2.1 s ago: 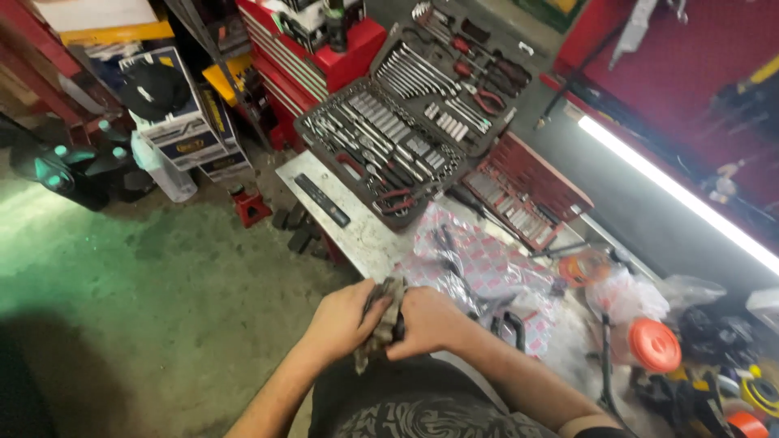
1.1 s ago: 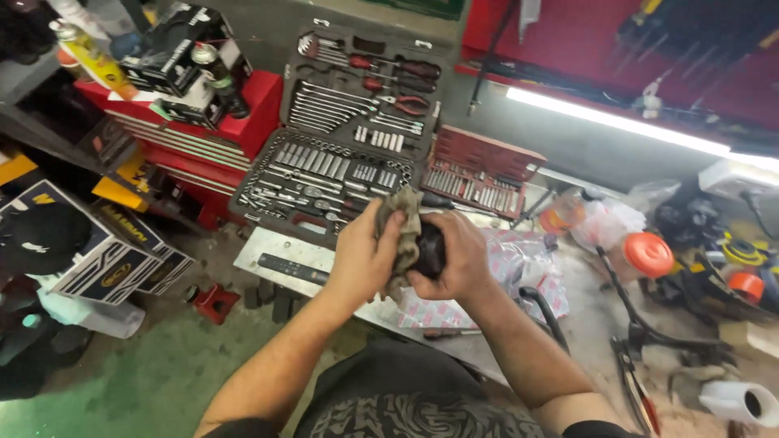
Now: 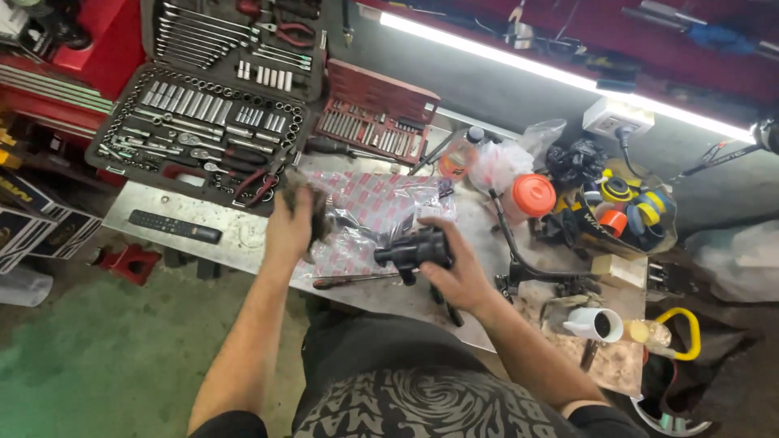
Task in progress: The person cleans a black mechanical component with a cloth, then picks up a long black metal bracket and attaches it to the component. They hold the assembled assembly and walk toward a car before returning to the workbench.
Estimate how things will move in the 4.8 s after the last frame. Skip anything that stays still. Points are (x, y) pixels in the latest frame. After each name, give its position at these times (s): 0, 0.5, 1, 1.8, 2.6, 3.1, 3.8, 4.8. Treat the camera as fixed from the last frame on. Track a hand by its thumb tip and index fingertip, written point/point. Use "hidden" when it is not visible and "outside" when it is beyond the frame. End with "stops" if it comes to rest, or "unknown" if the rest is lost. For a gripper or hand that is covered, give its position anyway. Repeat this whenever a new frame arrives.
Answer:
dirty grey cloth rag: (307, 207) (324, 225) (324, 225) (326, 214) (419, 215) (412, 243) (386, 243) (397, 246)
black plastic housing with ports: (416, 252) (427, 229) (439, 230) (446, 235) (444, 228) (431, 252) (453, 228) (443, 225)
left hand: (307, 189)/(288, 191) (426, 254)/(403, 230) (440, 264)/(410, 217) (328, 230)/(308, 214) (448, 285)/(457, 248) (398, 242)/(415, 235) (363, 225)/(376, 214) (392, 253)/(393, 237)
right hand: (420, 266)/(421, 221) (417, 242)/(430, 194) (448, 234)/(440, 201) (485, 221)/(437, 210) (459, 222)/(438, 249) (460, 226)/(426, 227) (493, 198)/(423, 216) (462, 211)/(437, 250)

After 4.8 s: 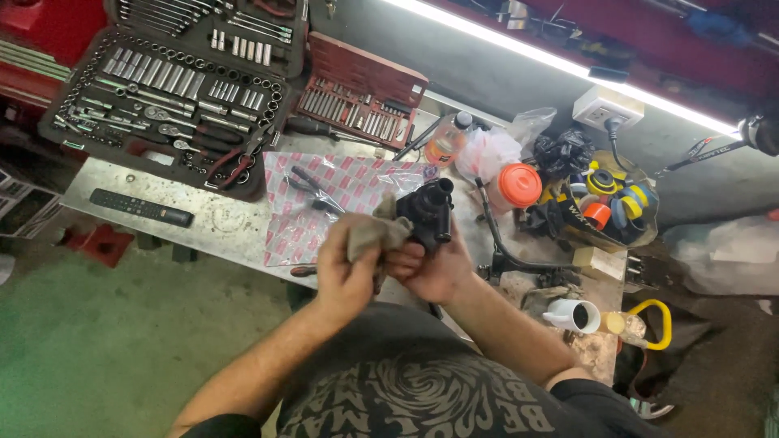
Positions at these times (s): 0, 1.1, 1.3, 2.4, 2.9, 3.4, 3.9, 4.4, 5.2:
dirty grey cloth rag: (377, 235) (337, 212) (331, 211) (344, 219) (375, 265) (399, 288) stops
black plastic housing with ports: (427, 213) (407, 223) (411, 220) (390, 217) (428, 203) (471, 199) (464, 212) (456, 211) (458, 198)
long screwdriver with dark red handle: (306, 270) (306, 270) (306, 270) (306, 270) (306, 270) (330, 265) (330, 234) (366, 216) (374, 218)
left hand: (373, 241)/(374, 224) (336, 212)/(322, 186) (387, 248)/(383, 224) (389, 255)/(383, 241) (356, 242)/(363, 229) (322, 269)/(324, 264) (334, 241)/(321, 246) (348, 227)/(326, 228) (357, 229)/(333, 245)
right hand: (447, 200)/(420, 239) (404, 262)/(396, 216) (400, 257)/(398, 215) (385, 254)/(390, 203) (418, 233)/(434, 197) (469, 234)/(455, 192) (455, 248)/(467, 192) (438, 240)/(466, 191) (432, 219)/(474, 183)

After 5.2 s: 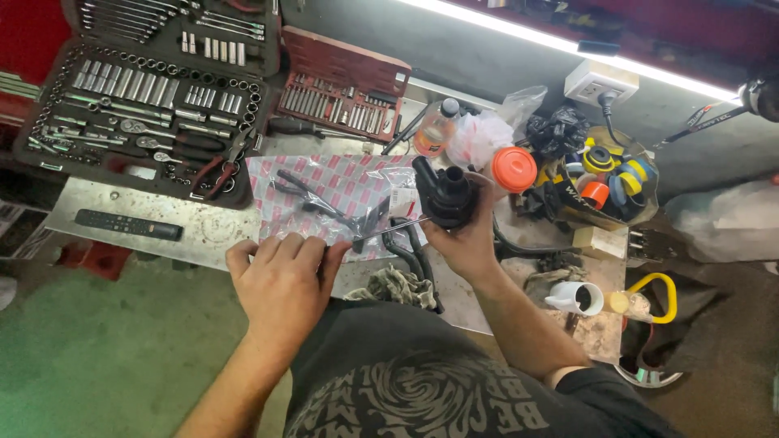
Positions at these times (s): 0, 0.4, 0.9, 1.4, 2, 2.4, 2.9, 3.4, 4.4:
black plastic housing with ports: (446, 196) (447, 197) (442, 201) (435, 206) (438, 213) (438, 219) (455, 218) (427, 229) (361, 277)
long screwdriver with dark red handle: (343, 245) (343, 241) (334, 239) (322, 237) (329, 255) (276, 230) (232, 239) (239, 236) (251, 244)
left hand: (341, 240)/(317, 259) (337, 240)/(316, 260) (331, 235)/(307, 259) (325, 231)/(299, 255) (333, 246)/(308, 267) (288, 221)/(267, 230) (244, 237)/(232, 239) (233, 248)/(228, 232) (369, 290)/(357, 260)
right hand: (420, 219)/(461, 179) (417, 220)/(460, 181) (413, 225)/(452, 185) (410, 234)/(440, 195) (417, 245)/(442, 195) (424, 253)/(445, 196) (443, 255)/(451, 204) (414, 265)/(425, 203) (404, 267)/(425, 251)

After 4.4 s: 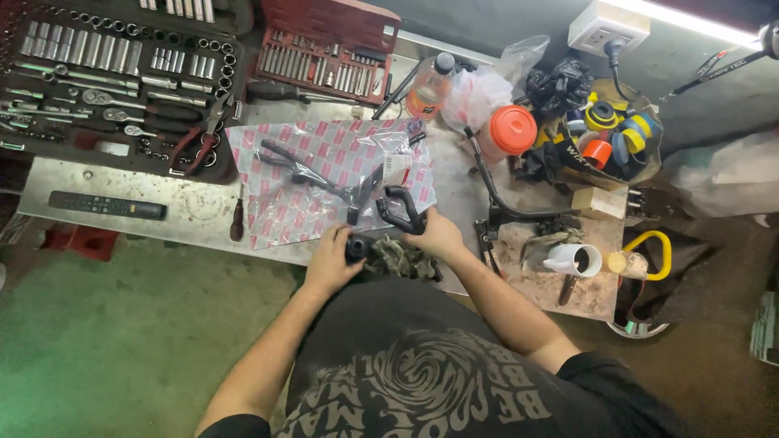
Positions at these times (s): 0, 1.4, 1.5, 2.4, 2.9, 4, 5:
black plastic housing with ports: (357, 248) (378, 242) (374, 245) (367, 232) (387, 229) (379, 251) (387, 247)
black curved twin pipe: (403, 213) (336, 201) (327, 199) (262, 186) (296, 170) (316, 166) (313, 181)
left hand: (366, 260)/(352, 230) (353, 217)/(336, 198) (352, 213)/(330, 195) (286, 188)/(267, 192) (287, 171)/(294, 177) (308, 183)/(323, 187) (339, 191)/(344, 204)
right hand: (400, 236)/(422, 219) (382, 260)/(374, 234) (375, 266)/(369, 235) (372, 249)/(362, 214) (381, 240)/(374, 215) (370, 246)/(378, 237) (371, 252)/(377, 236)

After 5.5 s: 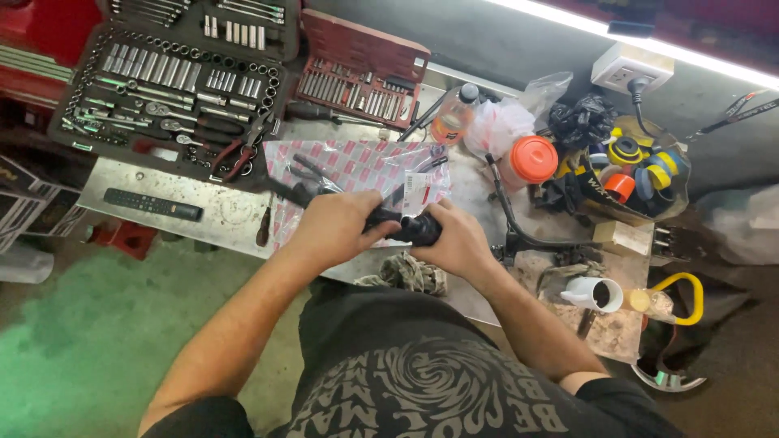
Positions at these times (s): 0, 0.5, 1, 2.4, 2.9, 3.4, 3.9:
black plastic housing with ports: (422, 230) (419, 237) (413, 250) (397, 229) (390, 226) (389, 239) (387, 244)
black curved twin pipe: (335, 208) (323, 216) (325, 236) (367, 160) (362, 161) (361, 175) (363, 182)
left hand: (392, 226)/(376, 210) (397, 237)/(378, 223) (403, 265)/(387, 244) (371, 170)/(377, 190) (345, 164)/(369, 178) (342, 192)/(369, 182) (311, 185)/(367, 189)
right hand: (412, 253)/(424, 222) (411, 260)/(424, 229) (413, 272)/(418, 243) (382, 236)/(389, 214) (378, 222)/(384, 209) (389, 228)/(383, 216) (424, 196)/(379, 212)

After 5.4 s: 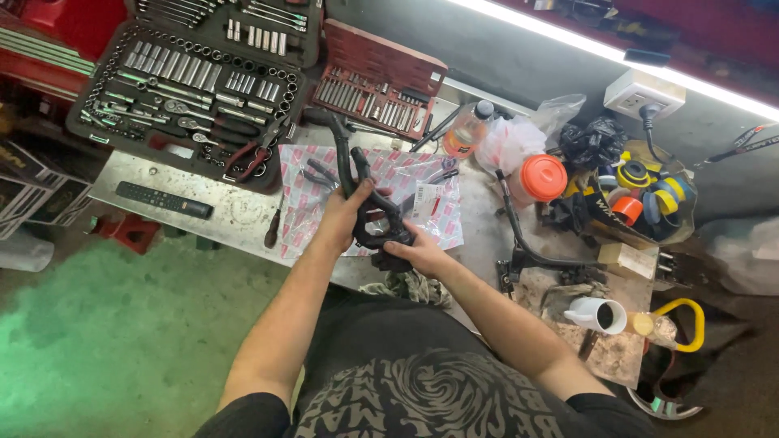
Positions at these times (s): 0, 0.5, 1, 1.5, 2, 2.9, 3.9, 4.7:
black plastic housing with ports: (392, 255) (390, 257) (385, 238) (391, 235) (398, 229) (399, 227) (388, 243) (403, 272)
black curved twin pipe: (358, 183) (354, 183) (353, 166) (376, 162) (371, 158) (369, 159) (376, 193) (398, 222)
left hand: (376, 177)/(374, 182) (363, 180)/(367, 188) (372, 172)/(369, 178) (398, 194)/(395, 186) (399, 174)/(393, 178) (404, 173)/(395, 179) (375, 189)/(384, 186) (404, 256)/(396, 237)
right hand: (380, 250)/(381, 228) (379, 253)/(380, 230) (385, 264)/(388, 220) (381, 262)/(391, 215) (375, 249)/(401, 223) (378, 244)/(402, 221) (383, 251)/(393, 219) (426, 237)/(415, 232)

